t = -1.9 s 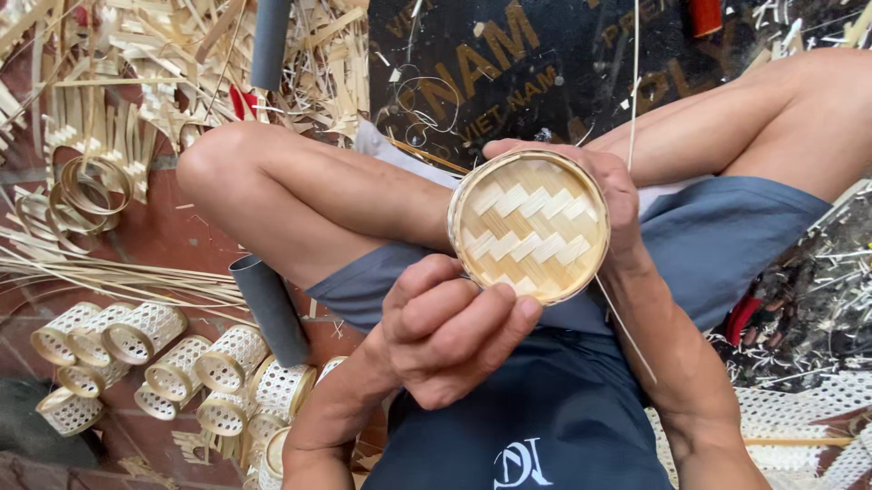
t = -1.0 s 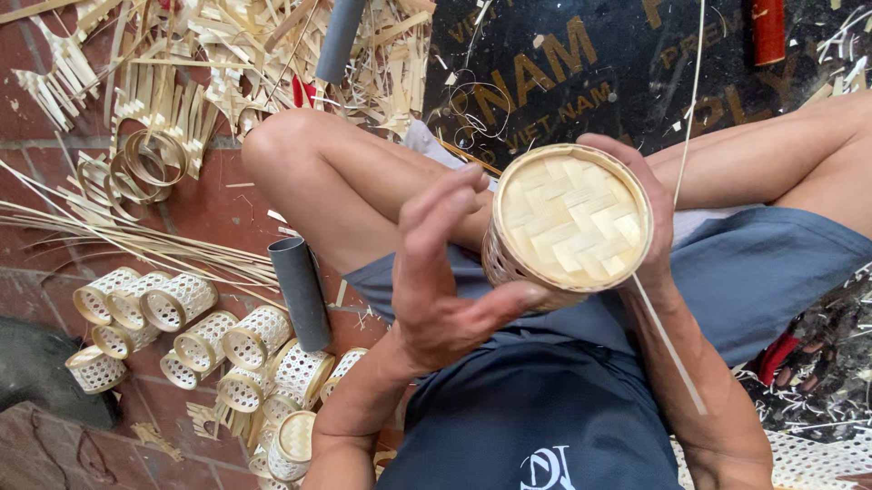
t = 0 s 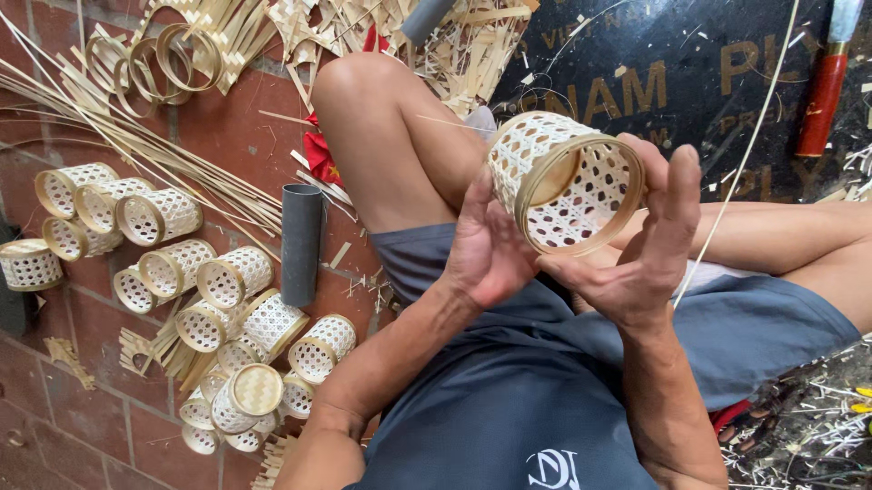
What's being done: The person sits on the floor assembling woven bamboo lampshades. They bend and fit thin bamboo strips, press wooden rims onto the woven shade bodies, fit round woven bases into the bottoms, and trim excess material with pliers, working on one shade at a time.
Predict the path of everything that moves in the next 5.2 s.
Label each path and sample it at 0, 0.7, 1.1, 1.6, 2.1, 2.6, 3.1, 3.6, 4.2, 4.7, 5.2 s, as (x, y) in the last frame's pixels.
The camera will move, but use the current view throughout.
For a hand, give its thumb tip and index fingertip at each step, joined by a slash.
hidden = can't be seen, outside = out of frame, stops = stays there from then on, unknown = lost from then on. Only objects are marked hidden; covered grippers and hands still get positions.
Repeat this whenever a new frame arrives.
woven bamboo lampshade with base: (565, 184) (467, 181) (426, 68) (404, 60) (81, 218) (74, 251) hidden hidden hidden hidden (111, 290)
left hand: (483, 171)/(547, 164) (391, 199)/(419, 142) (447, 123)/(439, 106) (423, 50)/(417, 42) (63, 244)/(60, 242) (91, 242)/(84, 234) (370, 323)/(358, 321) (540, 364)/(539, 347) (614, 127)/(633, 84) (624, 109)/(645, 63) (600, 157)/(601, 144)
right hand: (538, 261)/(690, 167) (626, 217)/(655, 123) (476, 115)/(483, 73) (435, 119)/(404, 110) (627, 120)/(628, 106) (675, 168)/(687, 135) (641, 184)/(669, 164) (672, 202)/(690, 175) outside unknown

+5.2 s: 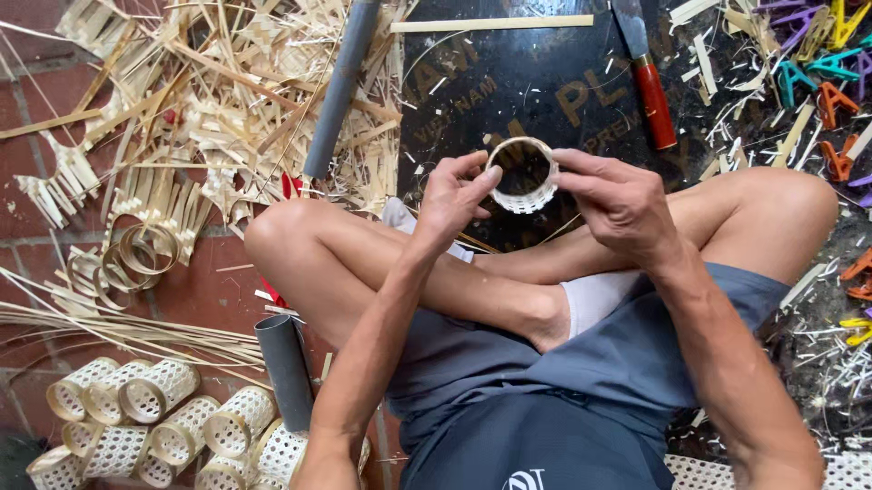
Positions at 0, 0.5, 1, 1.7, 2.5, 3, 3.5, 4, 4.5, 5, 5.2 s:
open woven shade cylinder: (522, 176) (528, 159) (535, 155) (550, 170) (541, 173) (538, 166) (531, 236) (526, 178) (518, 158) (502, 154) (499, 154)
bamboo rim ring: (522, 169) (527, 157) (535, 150) hidden hidden (544, 182) (534, 268) (526, 174) (517, 150) (543, 151) (537, 135)
left hand: (497, 166)/(498, 155) (492, 151)/(493, 149) (513, 170)/(501, 150) (532, 131)/(535, 123) (530, 126)/(534, 122) (510, 151)/(502, 114) (511, 211)/(517, 193) (550, 235)/(547, 210) (494, 155)/(486, 127) (459, 151)/(462, 133) (459, 146)/(458, 131)
right hand: (571, 192)/(559, 174) (559, 141)/(559, 139) (551, 175)/(558, 144) (567, 153)/(570, 135) (561, 133)/(554, 131) (577, 169)/(570, 149) (558, 205)/(551, 187) (553, 168)/(559, 146) (542, 141)/(539, 128) (574, 140)/(555, 136) (536, 175)/(539, 148)

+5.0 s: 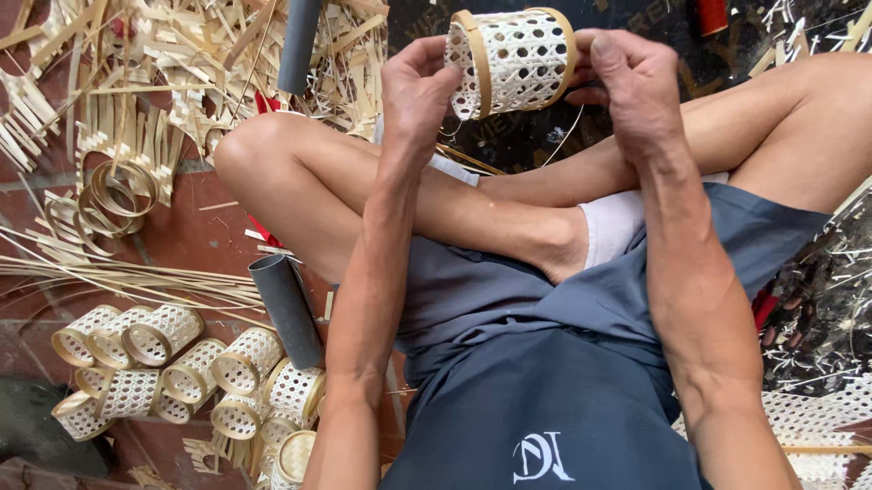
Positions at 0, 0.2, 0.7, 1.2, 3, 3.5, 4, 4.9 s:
open woven shade cylinder: (510, 63) (505, 61) (504, 80) (489, 65) (535, 99) (535, 92) (535, 83) (536, 77)
bamboo rim ring: (560, 57) (561, 29) (621, 8) (636, 7) hidden hidden hidden (608, 22)
left hand: (457, 61)/(461, 38) (457, 54)/(456, 34) (454, 77)/(449, 58) (447, 67)/(442, 40) (490, 75)/(498, 57) unknown
right hand: (600, 38)/(576, 36) (551, 84)/(556, 49) (587, 69)/(602, 65) (622, 39)/(639, 9) unknown

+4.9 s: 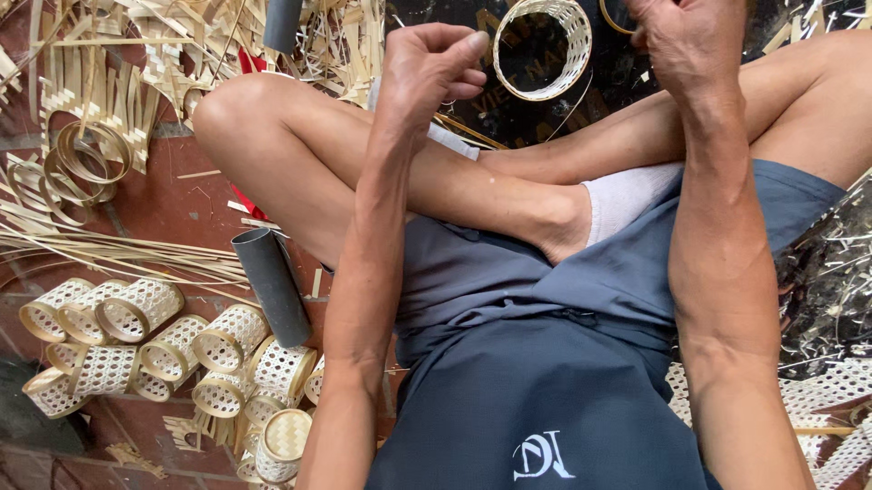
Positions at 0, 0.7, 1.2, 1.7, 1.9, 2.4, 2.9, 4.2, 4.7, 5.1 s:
open woven shade cylinder: (542, 49) (542, 49) outside outside outside outside outside outside outside outside
bamboo rim ring: (624, 11) (624, 11) (624, 11) outside outside outside (546, 39) outside outside outside
left hand: (479, 38)/(480, 41) (493, 31)/(491, 16) outside outside outside (501, 31)/(516, 2) (507, 27)/outside (495, 7)/outside outside outside
right hand: outside/(627, 11) outside outside outside (617, 33)/(628, 20) outside (619, 24)/(595, 31) outside outside outside

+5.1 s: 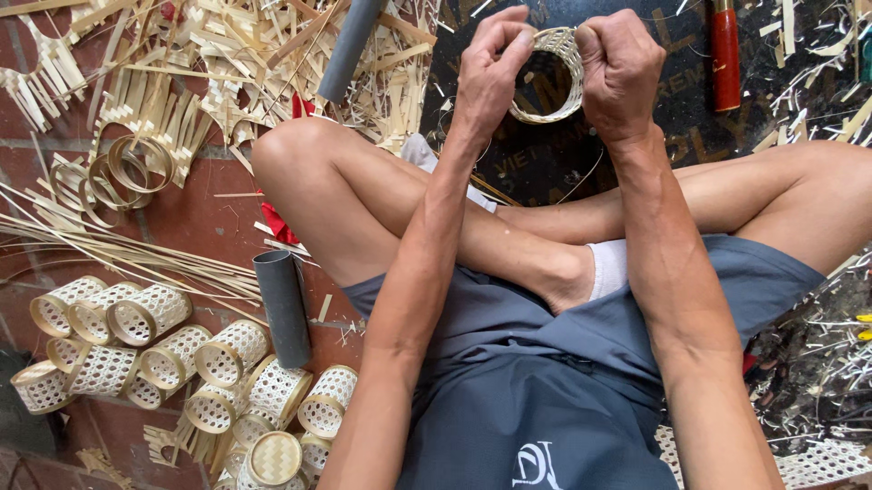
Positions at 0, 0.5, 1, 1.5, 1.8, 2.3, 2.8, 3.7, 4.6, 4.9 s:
open woven shade cylinder: (546, 75) (544, 75) (544, 78) (546, 74) (546, 74) (556, 69) (556, 124) (563, 149) (557, 150) (556, 146)
bamboo rim ring: (546, 80) (544, 73) (544, 75) (546, 73) (546, 73) (559, 28) hidden hidden hidden hidden
left hand: (540, 13)/(549, 10) outside outside (480, 42)/(488, 42) (493, 48)/(500, 60) (521, 63)/(512, 26) (524, 77)/(518, 57) (539, 111)/(542, 105) (542, 112)/(534, 119) (531, 113)/(531, 118)
right hand: (577, 16)/(582, 23) (569, 9)/(577, 17) outside/(569, 7) (623, 19)/(611, 28) (603, 13)/(591, 27) (611, 28)/(594, 27) (615, 73)/(614, 64) (582, 110)/(585, 106) (577, 120)/(581, 118) (581, 122)/(583, 104)

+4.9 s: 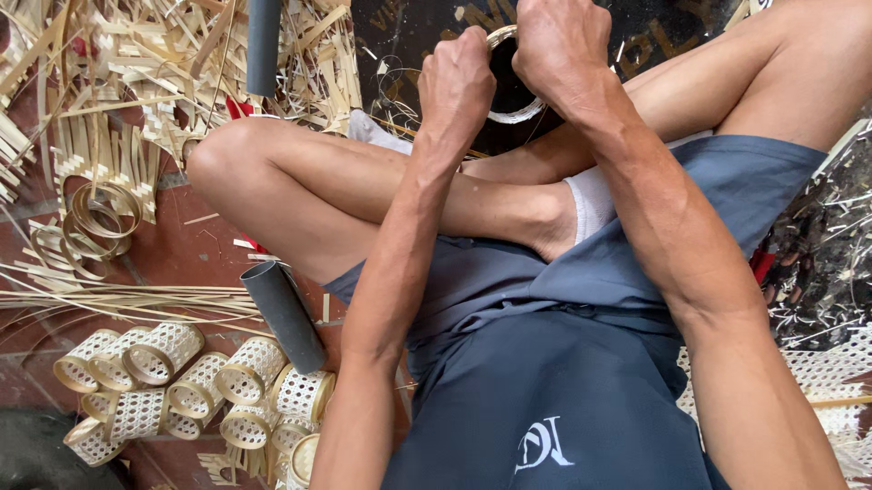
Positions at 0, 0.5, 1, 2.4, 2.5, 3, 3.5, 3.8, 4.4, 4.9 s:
open woven shade cylinder: (512, 76) (514, 73) (517, 83) (525, 86) (520, 84) (520, 97) (499, 83) stops
left hand: (475, 46)/(477, 51) (496, 37)/(489, 40) (485, 43)/(483, 53) (494, 46)/(490, 61) (491, 43)/(489, 59) (510, 68)/(483, 60) (441, 28)/(423, 19) outside outside outside
right hand: (534, 42)/(532, 22) (531, 33)/(535, 19) (504, 40)/(505, 32) (536, 76)/(556, 27) (532, 51)/(543, 37) (524, 19)/outside outside outside outside outside

